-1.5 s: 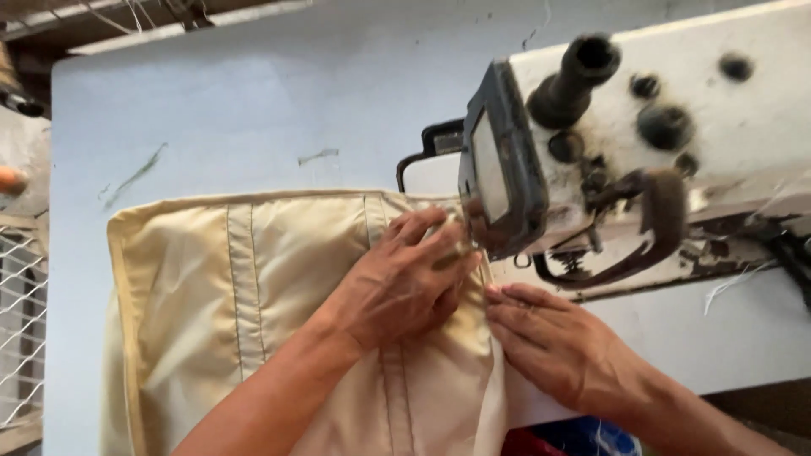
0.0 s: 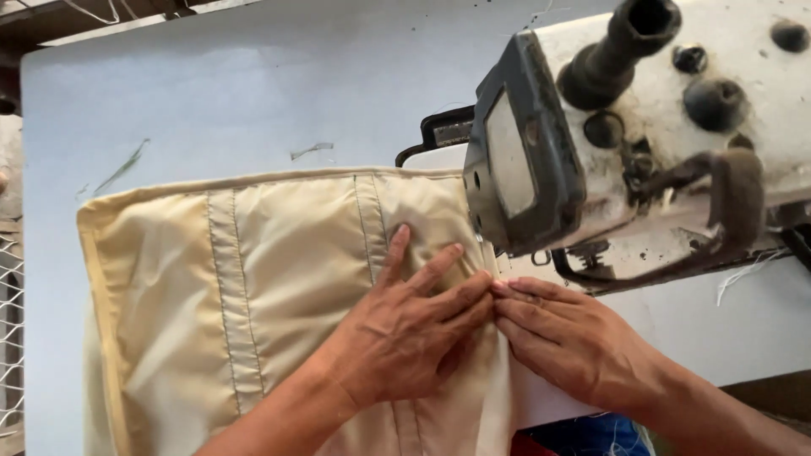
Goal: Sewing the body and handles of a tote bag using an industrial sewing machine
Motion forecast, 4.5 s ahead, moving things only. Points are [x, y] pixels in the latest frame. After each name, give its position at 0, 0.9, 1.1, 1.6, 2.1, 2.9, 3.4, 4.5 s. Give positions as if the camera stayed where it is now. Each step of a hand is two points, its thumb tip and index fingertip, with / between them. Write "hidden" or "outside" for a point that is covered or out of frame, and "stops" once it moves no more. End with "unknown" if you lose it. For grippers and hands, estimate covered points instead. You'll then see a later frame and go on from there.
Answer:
cream tote bag with green handles: [307, 355] [273, 179] [285, 194] [275, 223] [269, 245] [285, 232] [284, 227] [299, 335]
left hand: [468, 339]/[496, 300] [391, 370]/[343, 342] [381, 383]/[365, 398] [372, 415]/[369, 389] [367, 444]/[347, 428] [373, 445]/[371, 454] [370, 429]/[359, 445] outside
right hand: [511, 338]/[491, 320] [462, 287]/[461, 295] [441, 417]/[421, 390] [462, 431]/[443, 411] [424, 359]/[407, 361] [418, 361]/[436, 349] [414, 404]/[390, 387] outside

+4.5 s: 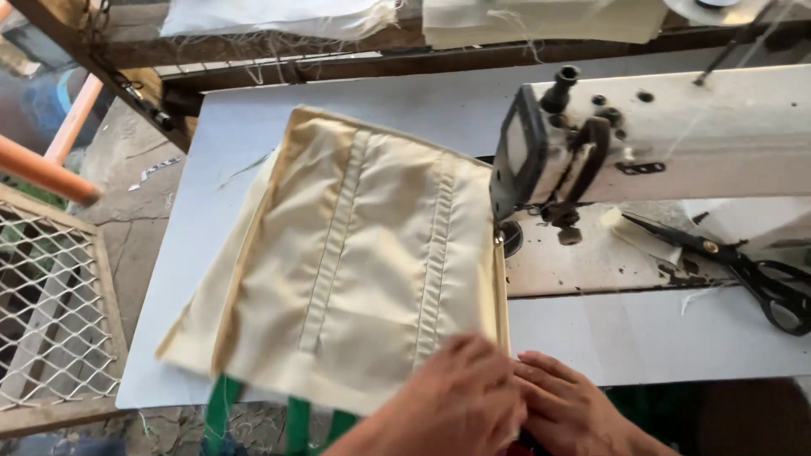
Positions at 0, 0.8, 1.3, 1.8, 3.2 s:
cream tote bag with green handles: [367, 263] [380, 280] [379, 258] [377, 240] [386, 210]
left hand: [516, 400]/[506, 382] [506, 325]/[514, 276] [500, 318]/[513, 281] [497, 281]/[509, 251] [493, 342]/[516, 321]
right hand: [514, 425]/[497, 396] [548, 427]/[521, 403] [538, 400]/[516, 376] [538, 361]/[516, 342] [531, 339]/[512, 322]

